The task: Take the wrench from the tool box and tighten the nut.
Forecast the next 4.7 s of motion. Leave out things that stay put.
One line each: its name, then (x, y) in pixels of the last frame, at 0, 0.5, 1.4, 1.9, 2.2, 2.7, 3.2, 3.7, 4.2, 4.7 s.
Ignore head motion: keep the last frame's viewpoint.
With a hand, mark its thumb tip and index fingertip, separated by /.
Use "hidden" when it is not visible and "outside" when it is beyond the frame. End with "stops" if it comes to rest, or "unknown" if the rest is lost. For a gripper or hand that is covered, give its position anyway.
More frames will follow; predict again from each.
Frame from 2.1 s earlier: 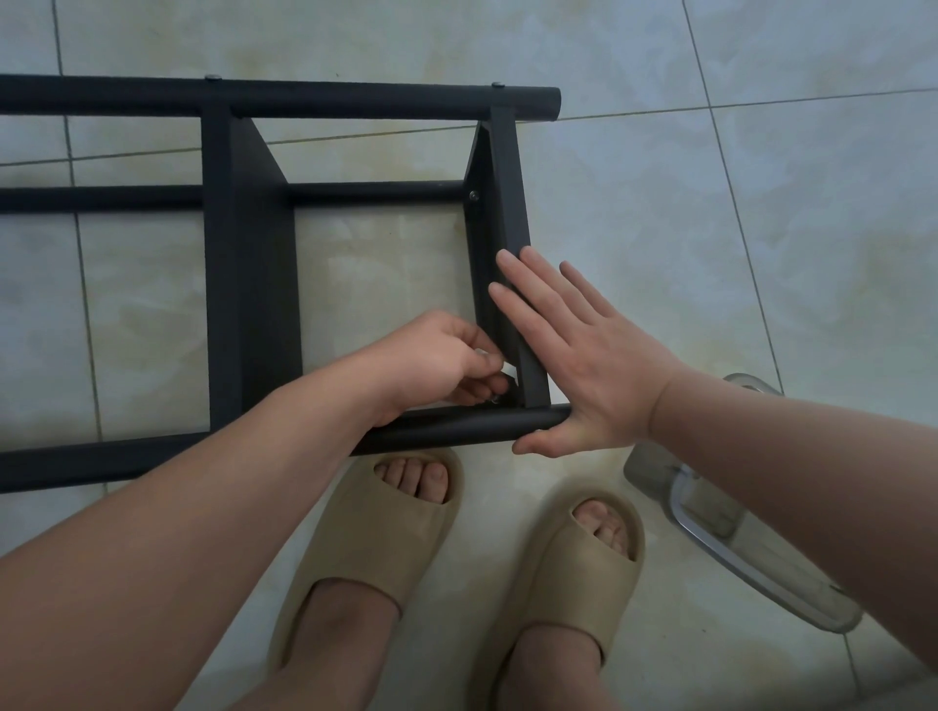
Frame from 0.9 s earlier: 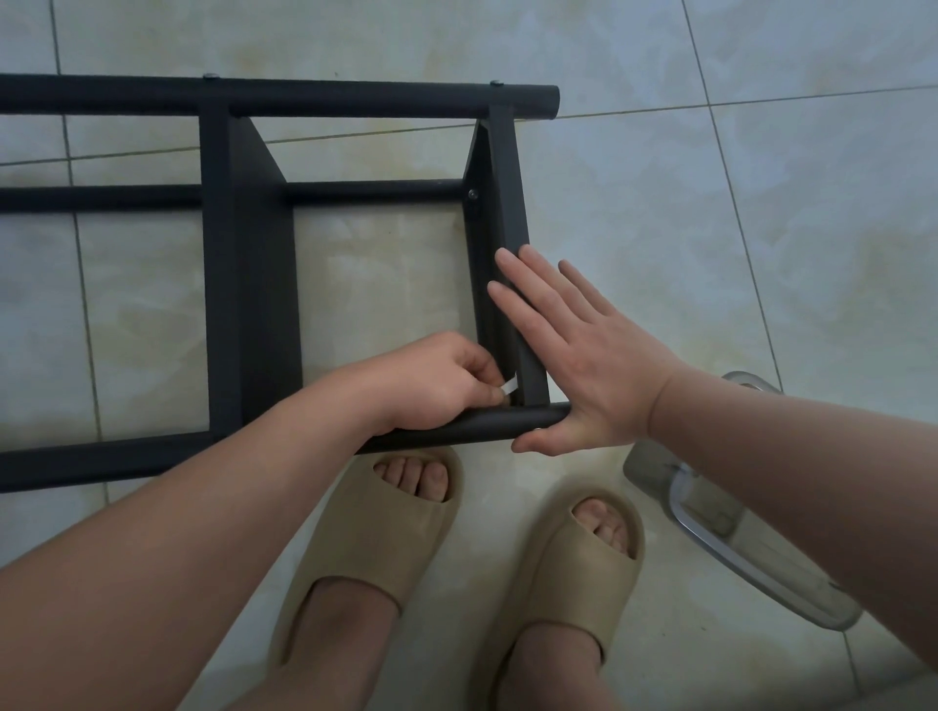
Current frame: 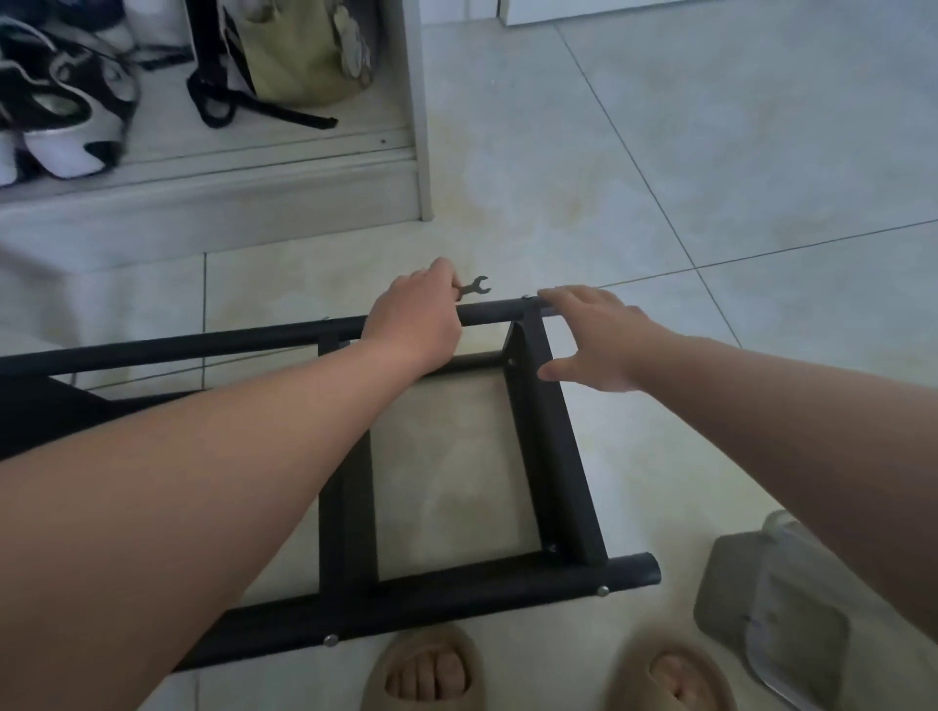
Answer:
small silver wrench: (467, 289) (469, 279) outside outside outside outside outside outside outside outside
black three-tier shelf rack: (334, 476) (336, 486) (228, 664) outside outside stops
left hand: (439, 289)/(452, 293) (431, 298)/(448, 286) outside outside outside outside outside outside outside outside
right hand: (538, 371)/(537, 288) (548, 407)/(585, 322) outside outside outside outside outside outside outside outside

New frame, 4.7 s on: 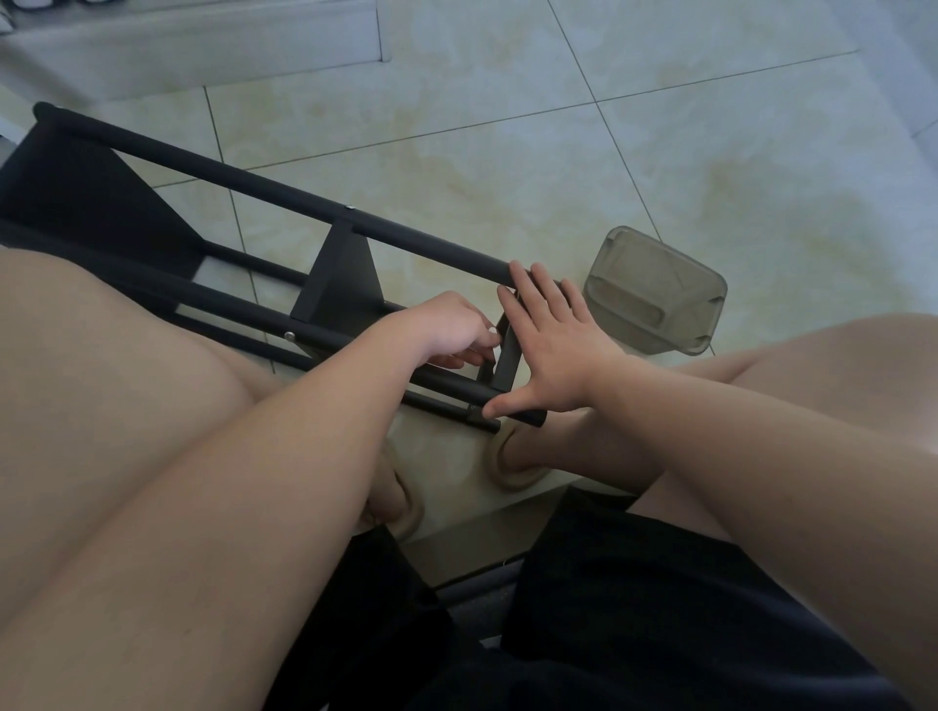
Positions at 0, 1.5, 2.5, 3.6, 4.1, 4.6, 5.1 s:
small silver wrench: (495, 346) (490, 357) (483, 372) (495, 341) (495, 347) stops
left hand: (495, 336)/(497, 337) (484, 340)/(489, 355) (470, 365)/(473, 376) (491, 331)/(496, 334) (492, 336)/(499, 342) (494, 332)/(499, 334) (488, 340)/(494, 355)

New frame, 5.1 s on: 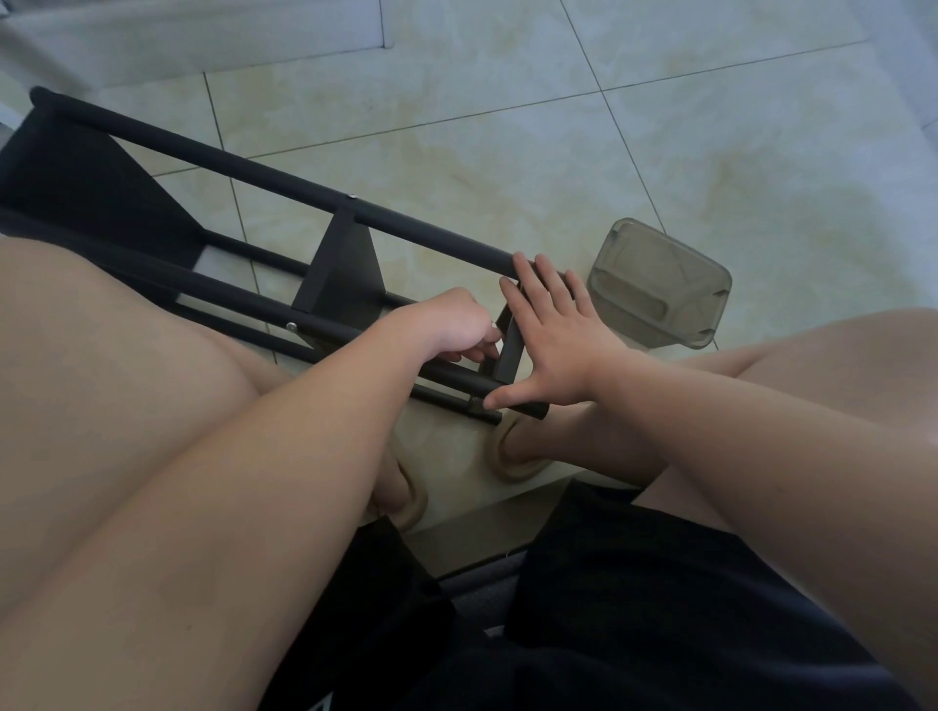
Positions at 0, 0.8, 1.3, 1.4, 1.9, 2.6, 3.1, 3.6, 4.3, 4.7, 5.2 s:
small silver wrench: (498, 343) (495, 346) (493, 349) (492, 350) (489, 356) (484, 356) (497, 343) (500, 331) (499, 337) stops
left hand: (492, 332)/(498, 347) (489, 333)/(498, 351) (478, 341)/(486, 361) (475, 345)/(480, 363) (477, 351)/(475, 363) (472, 350)/(482, 357) (490, 337)/(502, 344) (498, 325)/(503, 319) (497, 330)/(505, 325) (499, 329)/(502, 324) (497, 323)/(497, 342)

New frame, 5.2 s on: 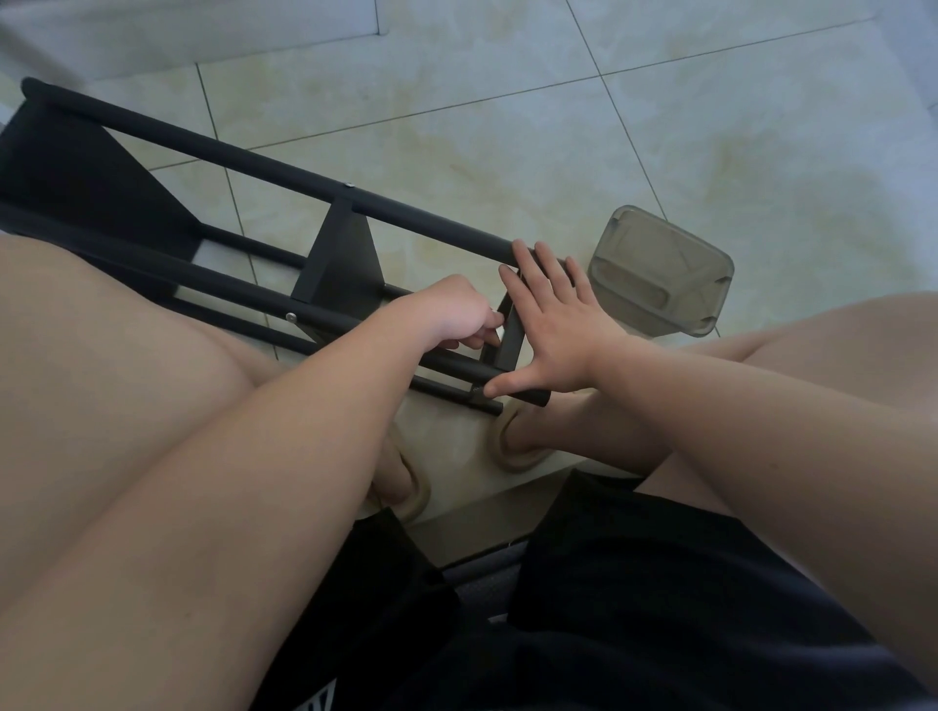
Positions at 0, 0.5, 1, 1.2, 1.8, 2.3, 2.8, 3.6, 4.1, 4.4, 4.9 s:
left hand: (497, 314)/(497, 332) (489, 318)/(490, 332) (478, 338)/(485, 352) (478, 341)/(480, 357) (476, 341)/(479, 351) (494, 324)/(496, 334) (494, 306)/(501, 319) (497, 310)/(504, 325) (491, 318)/(498, 334) (486, 322)/(496, 337) (476, 332)/(483, 352)

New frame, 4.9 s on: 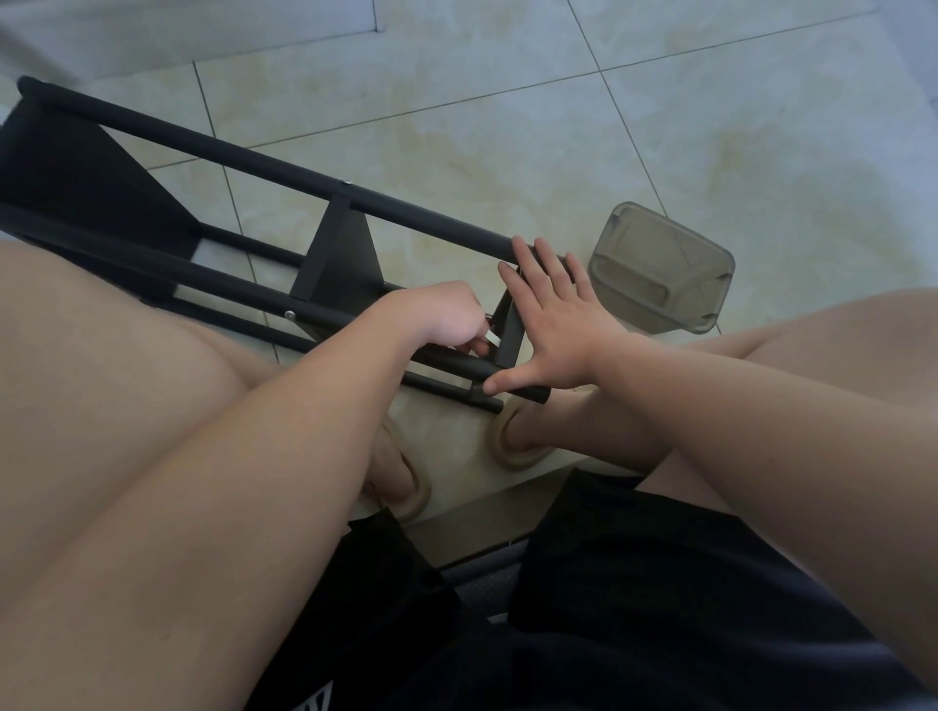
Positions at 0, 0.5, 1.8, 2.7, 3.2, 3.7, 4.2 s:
small silver wrench: (491, 337) (489, 343) (461, 203) (459, 162) (453, 235) (457, 232) (471, 227)
black three-tier shelf rack: (318, 261) (318, 261) (302, 237) (363, 107) (360, 142) (352, 136) (352, 136)
left hand: (476, 331)/(483, 350) (472, 338)/(473, 353) (430, 213)/(433, 229) (445, 158)/(443, 163) (431, 222)/(423, 236) (442, 226)/(442, 235) (468, 224)/(471, 219)
right hand: (480, 385)/(505, 259) (481, 384)/(505, 259) (511, 282)/(531, 249) (525, 193)/(532, 166) (504, 255)/(516, 232) (491, 250)/(483, 157) (475, 246)/(467, 168)

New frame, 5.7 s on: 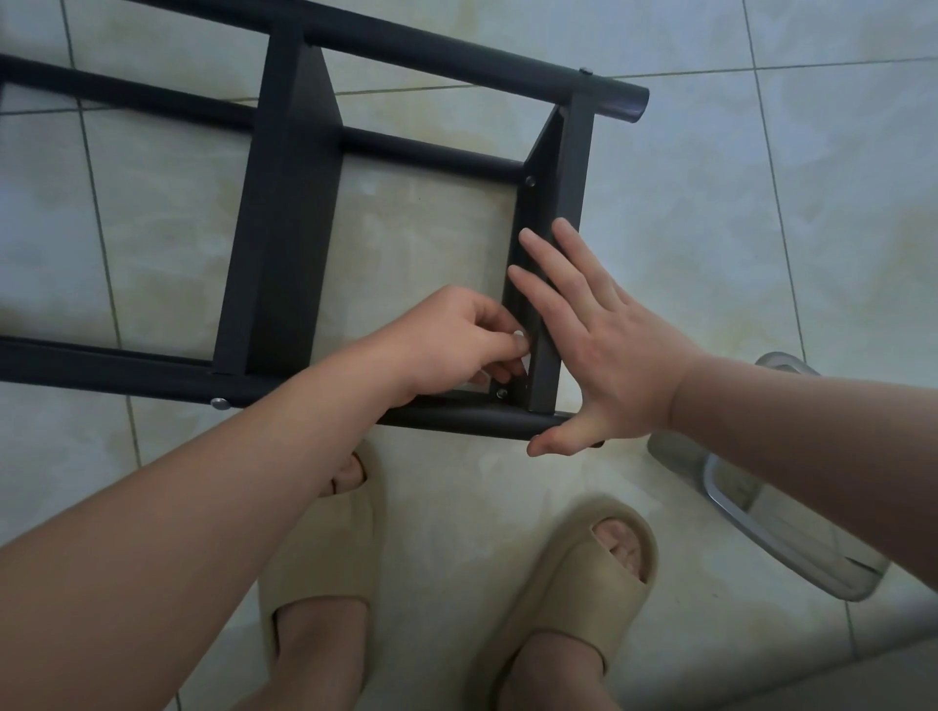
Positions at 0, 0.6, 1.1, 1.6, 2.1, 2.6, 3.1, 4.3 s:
small silver wrench: (523, 352) (519, 356) (515, 365) (511, 378) (508, 388) (515, 360) (520, 337) (519, 335)
left hand: (525, 339)/(529, 351) (513, 338)/(515, 357) (501, 351)/(504, 368) (498, 373)/(499, 389) (502, 388)/(507, 394) (513, 346)/(520, 355) (525, 325)/(523, 338) (519, 321)/(520, 335)
right hand: (512, 435)/(524, 264) (513, 435)/(524, 263) (513, 435)/(521, 264) (512, 434)/(524, 263) (514, 435)/(522, 255) (513, 424)/(502, 246) stops

